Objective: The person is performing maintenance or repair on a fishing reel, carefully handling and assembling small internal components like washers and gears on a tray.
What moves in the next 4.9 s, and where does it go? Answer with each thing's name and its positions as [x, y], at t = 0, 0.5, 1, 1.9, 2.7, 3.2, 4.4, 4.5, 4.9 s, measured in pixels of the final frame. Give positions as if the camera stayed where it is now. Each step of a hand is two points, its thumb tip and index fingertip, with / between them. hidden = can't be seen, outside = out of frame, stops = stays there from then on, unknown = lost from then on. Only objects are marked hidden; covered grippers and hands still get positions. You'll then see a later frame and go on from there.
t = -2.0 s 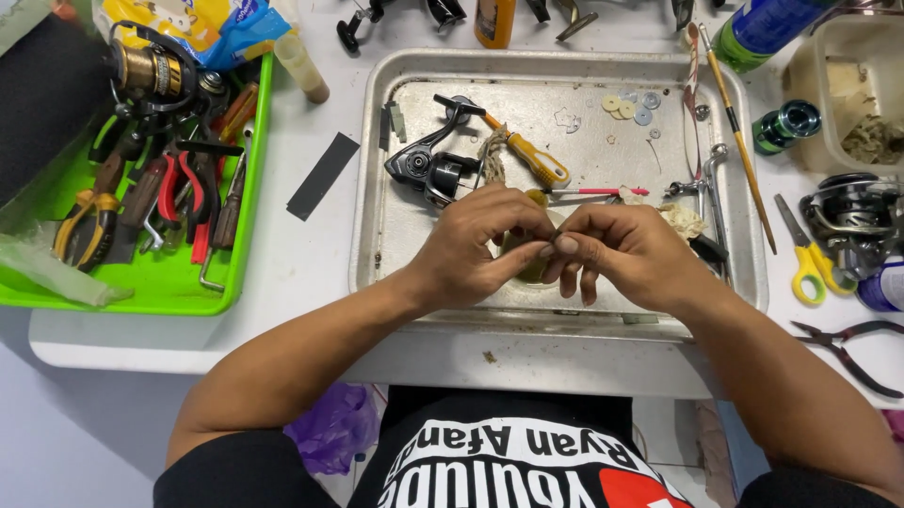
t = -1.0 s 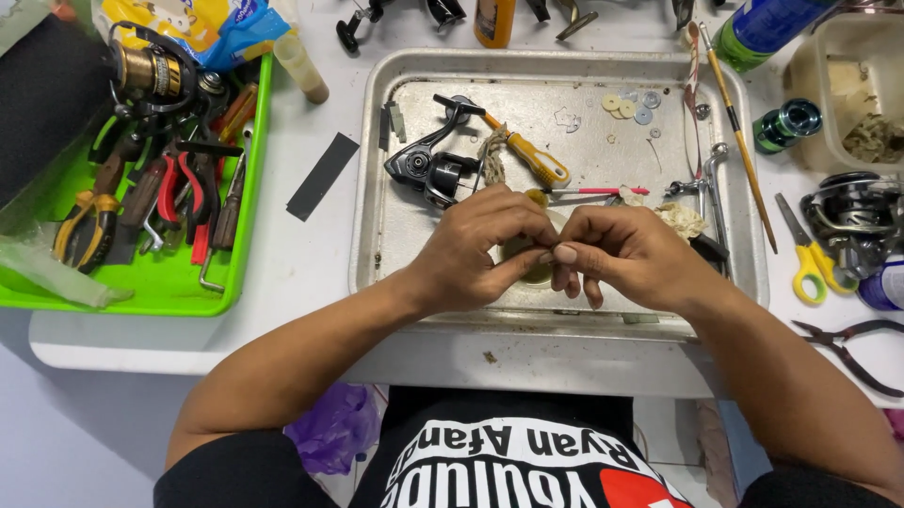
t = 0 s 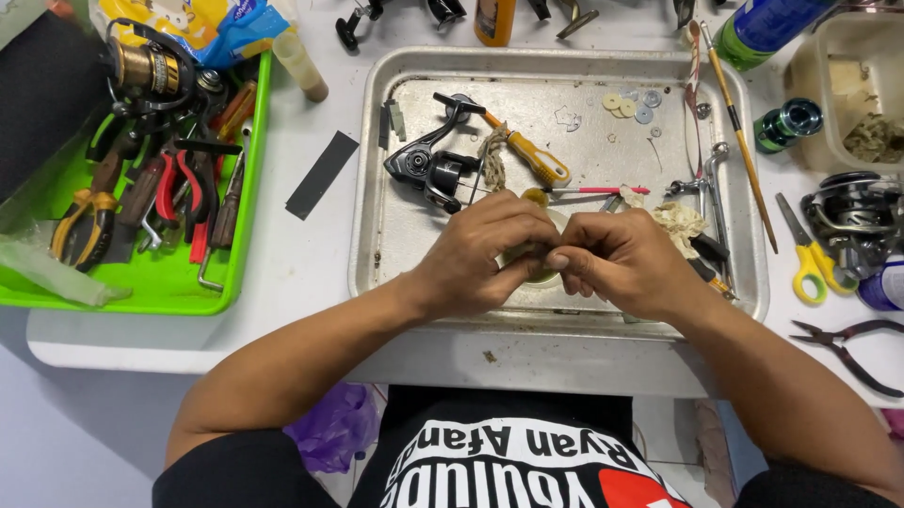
small gray sandpaper piece: [563, 243] [559, 245] [555, 246] hidden hidden hidden [590, 230] [582, 249] hidden
left hand: [554, 256]/[559, 245] [553, 256]/[557, 246] [555, 246]/[555, 243] [554, 247]/[553, 245] [562, 259]/[558, 256] [557, 269]/[561, 269] [552, 255]/[555, 246] [557, 250]/[560, 246] [558, 266]/[558, 264]
right hand: [547, 253]/[560, 273] [550, 255]/[561, 276] [559, 250]/[558, 272] [559, 253]/[558, 271] [554, 267]/[577, 273] [545, 293]/[582, 282] [603, 225]/[612, 249] [580, 251]/[598, 272] [553, 281]/[587, 285]

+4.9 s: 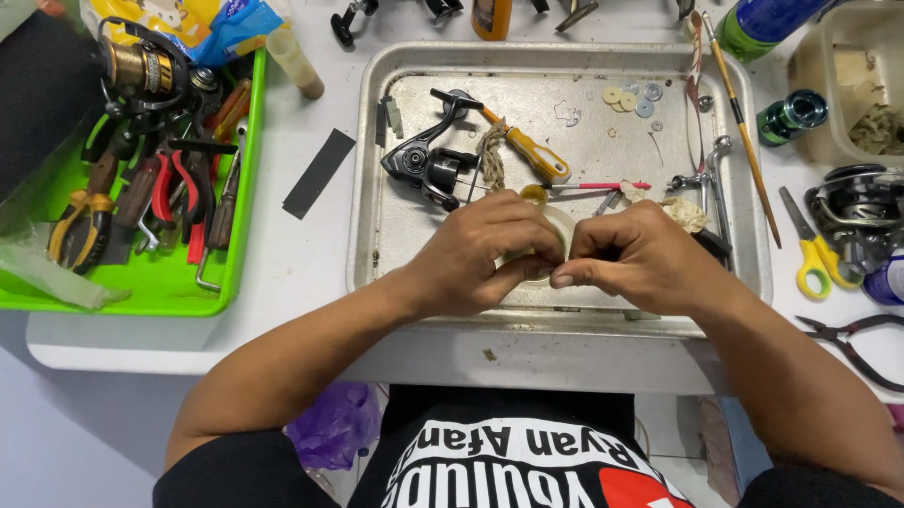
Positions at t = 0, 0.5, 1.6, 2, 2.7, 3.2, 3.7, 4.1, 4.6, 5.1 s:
small gray sandpaper piece: hidden hidden hidden [563, 229] [573, 220] [586, 221] [574, 249] [564, 244] hidden hidden
tiny metal reel part: hidden hidden [551, 240] [547, 252] [543, 239] [556, 277] [554, 242] [555, 240] hidden hidden
left hand: [558, 262]/[558, 260] [559, 262]/[560, 263] [552, 237]/[551, 230] [546, 250]/[549, 243] [539, 241]/[542, 232] [564, 275]/[565, 273] [549, 240]/[552, 238] [547, 233]/[549, 231] [550, 237]/[561, 238] [549, 240]/[553, 240]
right hand: [553, 278]/[587, 282] [557, 286]/[592, 290] [582, 219]/[574, 257] [569, 231]/[587, 242] [583, 236]/[580, 225] [595, 215]/[601, 208] [586, 231]/[573, 245] [570, 246]/[563, 237] [566, 251]/[567, 254] [563, 249]/[569, 254]

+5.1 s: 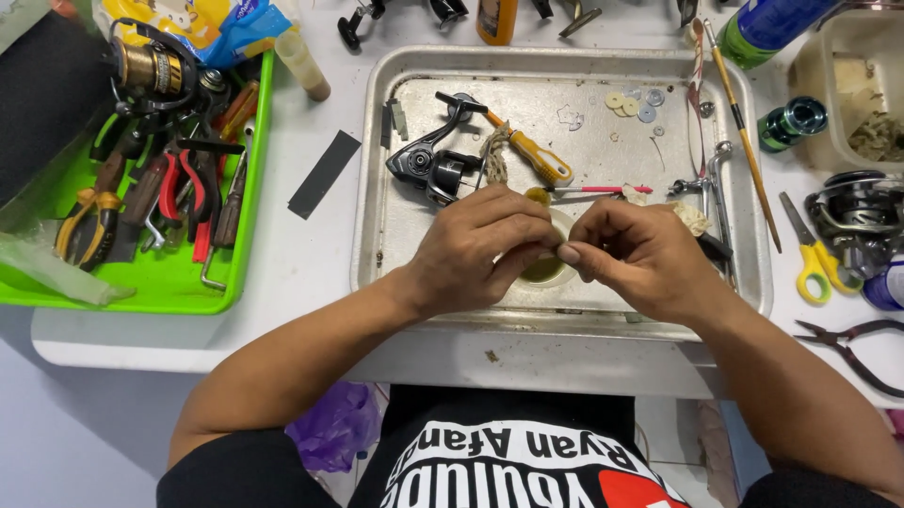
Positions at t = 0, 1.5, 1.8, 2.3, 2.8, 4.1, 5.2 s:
small gray sandpaper piece: hidden hidden [587, 244] hidden hidden [563, 225] hidden
left hand: [552, 242]/[556, 242] [556, 264]/[555, 264] [552, 253]/[555, 249] [563, 259]/[565, 256] [557, 250]/[567, 232] [549, 235]/[563, 221] [550, 231]/[560, 223]
right hand: [566, 252]/[571, 256] [561, 266]/[579, 260] [593, 241]/[608, 241] [570, 255]/[574, 256] [572, 236]/[585, 237] [573, 224]/[579, 233] [566, 221]/[567, 223]

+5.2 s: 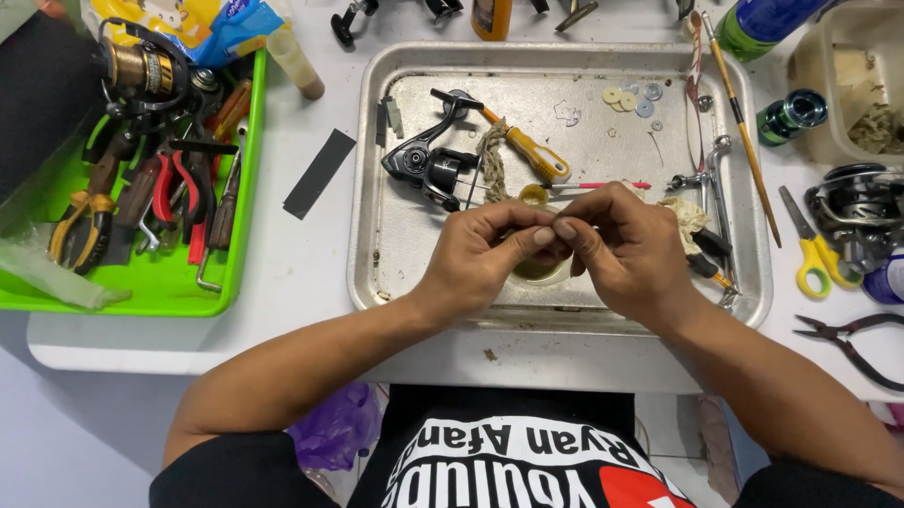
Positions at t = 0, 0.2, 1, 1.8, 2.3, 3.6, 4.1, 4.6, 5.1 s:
small gray sandpaper piece: hidden hidden [552, 219] [559, 211] [564, 204] [548, 225] [550, 221] [575, 207] [552, 226]
left hand: [548, 229]/[559, 221] [544, 226]/[554, 217] [550, 231]/[561, 221] [546, 228]/[556, 220] [540, 213]/[548, 208] [556, 240]/[561, 237] [556, 239]/[559, 238] [540, 221]/[544, 217] [547, 234]/[551, 232]
right hand: [564, 218]/[565, 221] [562, 219]/[562, 218] [563, 217]/[563, 223] [562, 208]/[570, 215] [574, 211]/[574, 209] [560, 233]/[561, 227] [563, 227]/[558, 216] [585, 206]/[581, 206] [561, 227]/[563, 229]

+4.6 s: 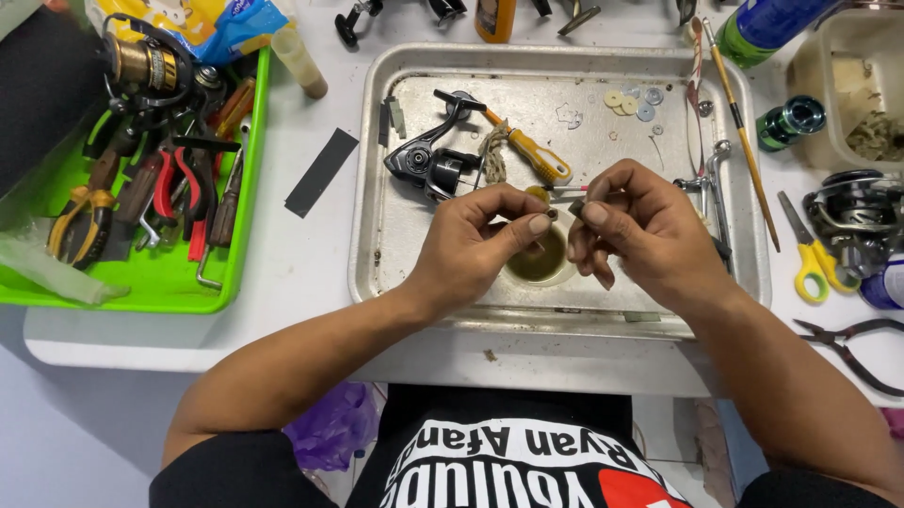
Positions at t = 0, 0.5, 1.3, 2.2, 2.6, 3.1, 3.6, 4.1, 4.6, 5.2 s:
small gray sandpaper piece: [578, 207] [554, 226] [550, 221] [549, 228] [580, 205] [551, 230] [568, 220] [560, 228] [550, 233] [561, 230]
left hand: [543, 221]/[547, 217] [550, 233]/[553, 232] [552, 234]/[557, 228] [551, 238]/[556, 238] [546, 223]/[550, 217] [554, 245]/[562, 241] [546, 227]/[554, 228] [556, 246]/[561, 232] [554, 249]/[556, 246] [558, 244]/[561, 235]
right hand: [588, 207]/[584, 206] [564, 227]/[565, 229] [562, 221]/[559, 243] [560, 232]/[559, 254] [589, 207]/[583, 232] [559, 233]/[559, 260] [576, 222]/[569, 245] [566, 231]/[566, 257] [558, 237]/[563, 270] [568, 232]/[574, 264]

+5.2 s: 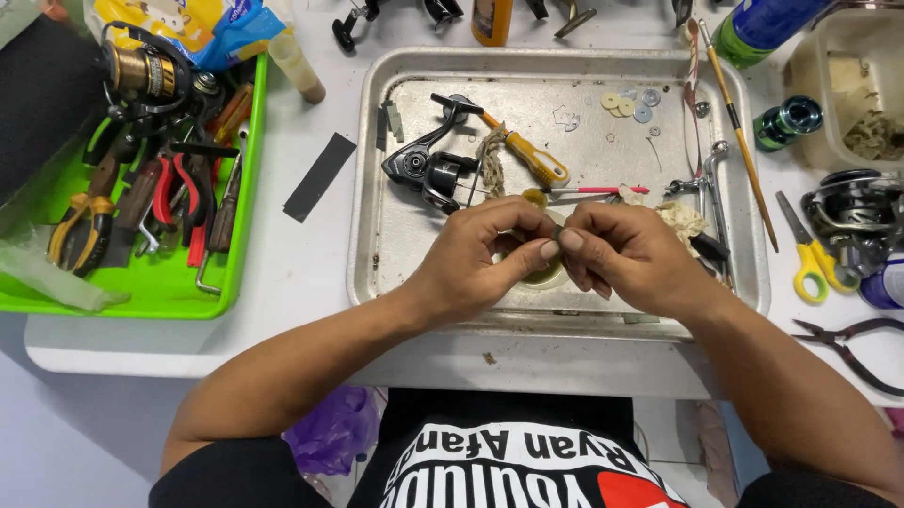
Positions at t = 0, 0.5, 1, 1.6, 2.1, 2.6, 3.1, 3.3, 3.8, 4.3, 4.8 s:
small gray sandpaper piece: [558, 233] [551, 240] [590, 232] [549, 250] [568, 244] [557, 261] [560, 254] [561, 258] hidden hidden hidden
left hand: [555, 247]/[558, 238] [555, 257]/[557, 246] [551, 257]/[559, 247] [552, 256]/[563, 250] [554, 246]/[559, 243] [556, 258]/[563, 256] [557, 253]/[565, 248] [558, 256]/[565, 252] [558, 256]/[563, 248] [554, 254]/[561, 253] [547, 242]/[552, 235]
right hand: [564, 235]/[571, 266] [555, 245]/[560, 273] [610, 237]/[611, 264] [558, 253]/[559, 278] [581, 245]/[580, 267] [565, 260]/[561, 285] [570, 254]/[563, 278] [568, 257]/[561, 282] [570, 255]/[558, 278] [565, 260]/[554, 286] [583, 256]/[570, 269]

